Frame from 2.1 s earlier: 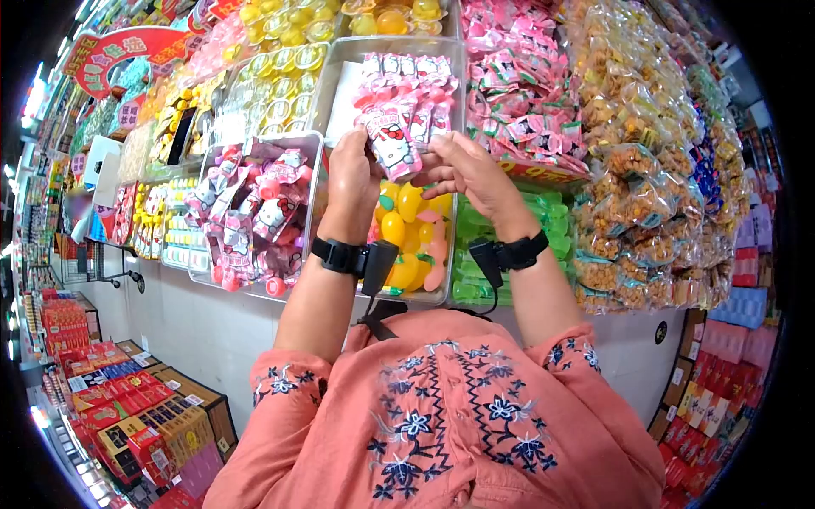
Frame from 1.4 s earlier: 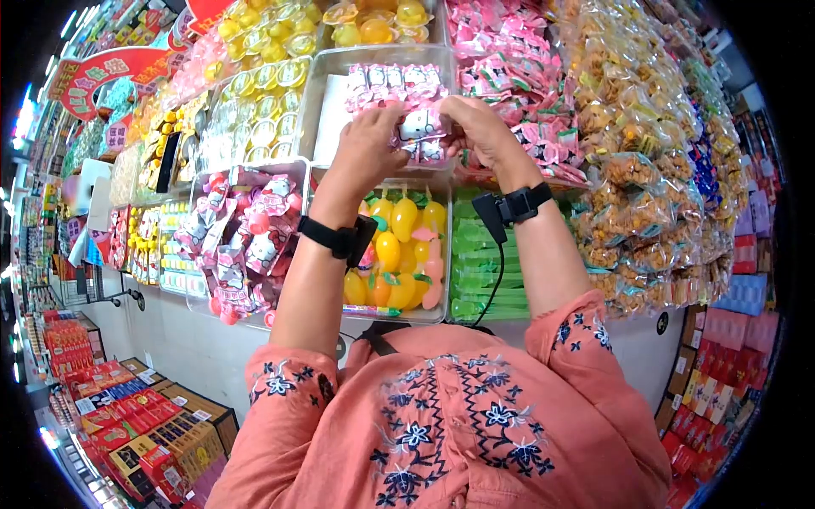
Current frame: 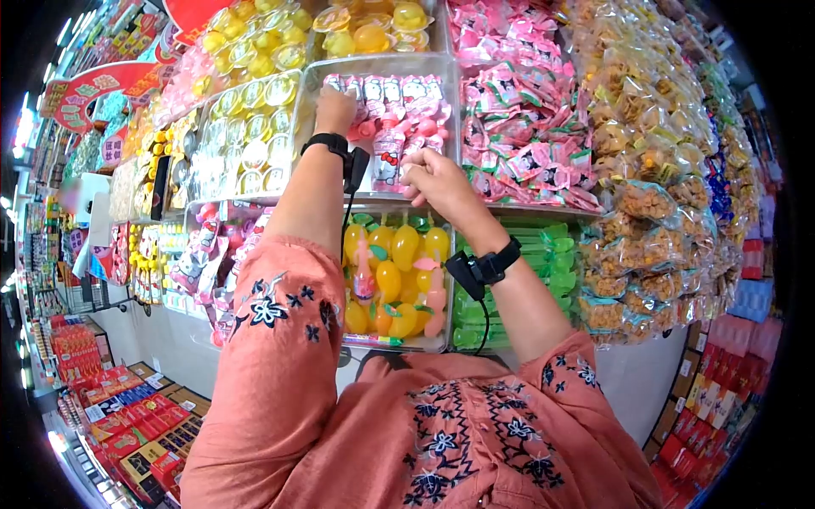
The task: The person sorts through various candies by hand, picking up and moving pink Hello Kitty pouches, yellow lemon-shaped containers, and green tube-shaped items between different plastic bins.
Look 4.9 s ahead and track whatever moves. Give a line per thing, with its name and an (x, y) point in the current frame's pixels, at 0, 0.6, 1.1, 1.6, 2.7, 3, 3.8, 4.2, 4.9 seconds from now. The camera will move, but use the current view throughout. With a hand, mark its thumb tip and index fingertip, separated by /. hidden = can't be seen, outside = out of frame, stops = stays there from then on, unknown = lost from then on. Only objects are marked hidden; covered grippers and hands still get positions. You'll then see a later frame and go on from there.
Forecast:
pink Hello Kitty pouch: hidden hidden hidden (235, 300) (360, 264) (378, 261) (377, 179) (315, 80) (320, 82)
left hand: (354, 91)/(331, 89) (395, 51)/(367, 52) (303, 286)/(281, 256) (250, 302)/(222, 280) (353, 322)/(334, 296) (363, 302)/(342, 267) (380, 210)/(361, 173) (325, 95)/(315, 95) (339, 94)/(312, 94)
right hand: (406, 169)/(404, 169) (409, 176)/(406, 176) (371, 258)/(366, 251) (333, 290)/(330, 285) (384, 233)/(358, 220) (397, 225)/(377, 221) (402, 180)/(374, 180) (389, 149)/(385, 136) (387, 155)/(385, 146)

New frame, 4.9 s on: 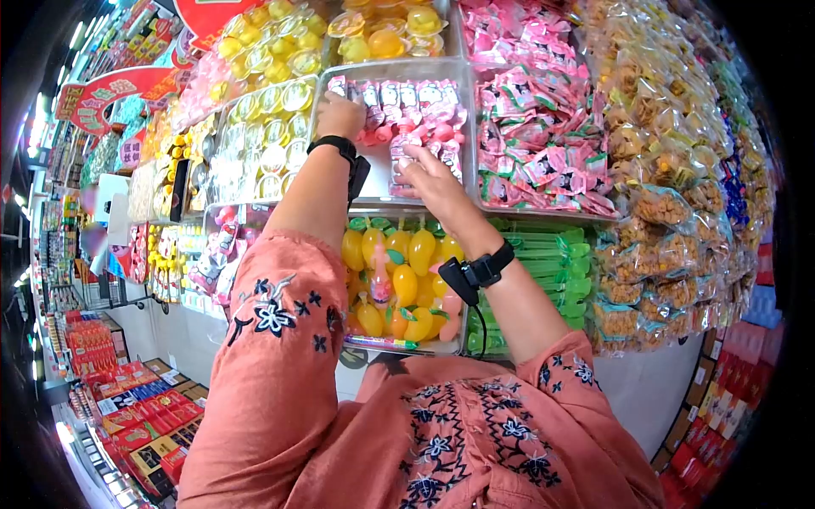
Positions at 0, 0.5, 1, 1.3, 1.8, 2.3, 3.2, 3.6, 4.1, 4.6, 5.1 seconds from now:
left hand: (356, 100)/(329, 99) (339, 98)/(331, 92) (347, 95)/(333, 93) (350, 97)/(331, 92) (354, 99)/(336, 93) (342, 92)/(335, 82) (394, 81)/(392, 79) (402, 93)/(389, 91) (404, 99)/(398, 99) (401, 103)/(399, 98) (341, 79)/(339, 76)
right hand: (403, 161)/(401, 151) (408, 164)/(404, 155) (405, 173)/(403, 162) (410, 174)/(407, 164) (411, 176)/(408, 165) (412, 174)/(409, 167) stops

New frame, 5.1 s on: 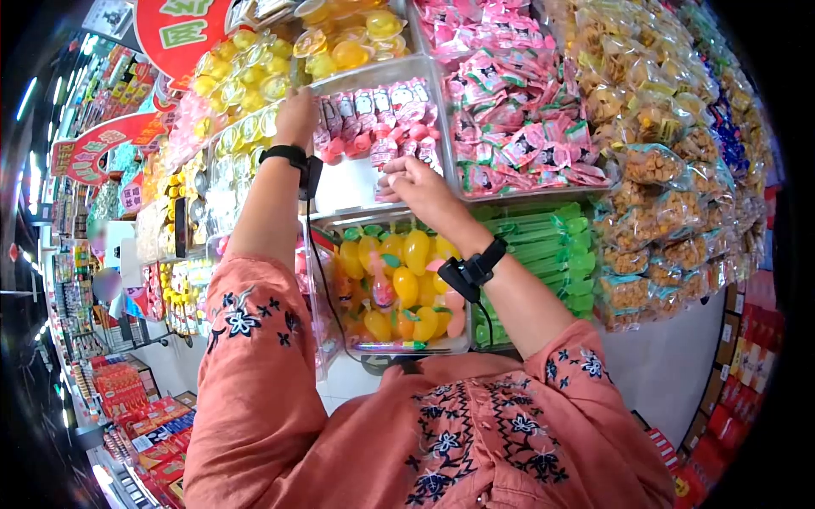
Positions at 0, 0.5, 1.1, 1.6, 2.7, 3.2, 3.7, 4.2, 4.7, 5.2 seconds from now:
pink Hello Kitty pouch: hidden hidden hidden hidden (241, 346) (243, 323) (259, 321) (259, 293) (313, 179) (355, 162)
left hand: (310, 98)/(308, 95) (317, 103)/(315, 100) (484, 222)/(449, 157) (286, 347)/(280, 331) (252, 355)/(238, 347) (234, 343)/(240, 327) (236, 335)/(248, 313) (244, 320)/(258, 299) (294, 182)/(297, 162) (341, 159)/(350, 145)
right hand: (393, 177)/(385, 171) (393, 179)/(384, 172) (388, 233)/(378, 209) (358, 305)/(353, 297) (239, 352)/(240, 327) (242, 318)/(251, 301) (268, 305)/(273, 301) (287, 305)/(290, 287) (324, 233)/(334, 224) (377, 185)/(374, 169)

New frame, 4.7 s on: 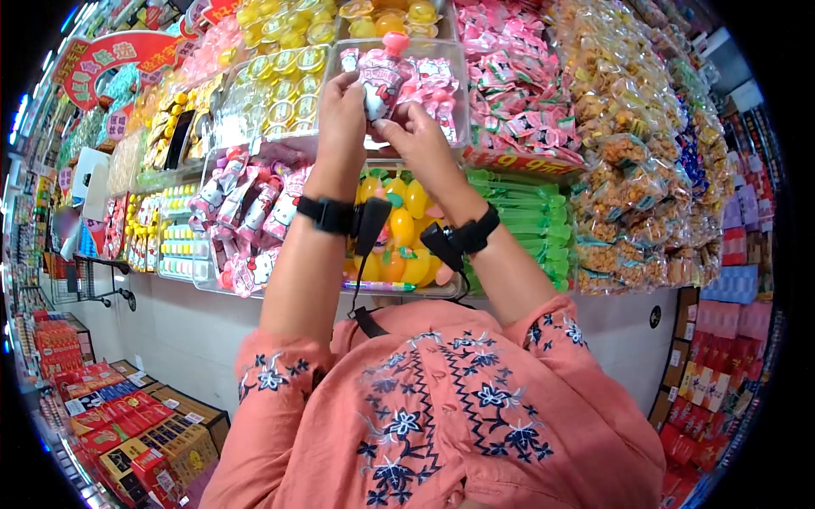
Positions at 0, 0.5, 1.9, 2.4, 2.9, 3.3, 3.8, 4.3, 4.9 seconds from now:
pink Hello Kitty pouch: (378, 83) (387, 102) (398, 116) (398, 104) (393, 107) (398, 114) (399, 115) (386, 117) (371, 121)
left hand: (358, 82)/(359, 73) (369, 102)/(378, 94) (398, 109)/(367, 82) (409, 112)/(392, 82) (400, 109)/(373, 87) (395, 110)/(368, 94) (392, 105)/(374, 86) (419, 81)/(390, 62) (349, 245)/(354, 222)
right hand: (380, 123)/(386, 122) (410, 118)/(409, 107) (408, 121)/(408, 114) (397, 86)/(410, 80) (399, 81)/(400, 89) (409, 106)/(413, 99) (410, 116)/(412, 111) (407, 116)/(407, 109) (362, 161)/(357, 158)

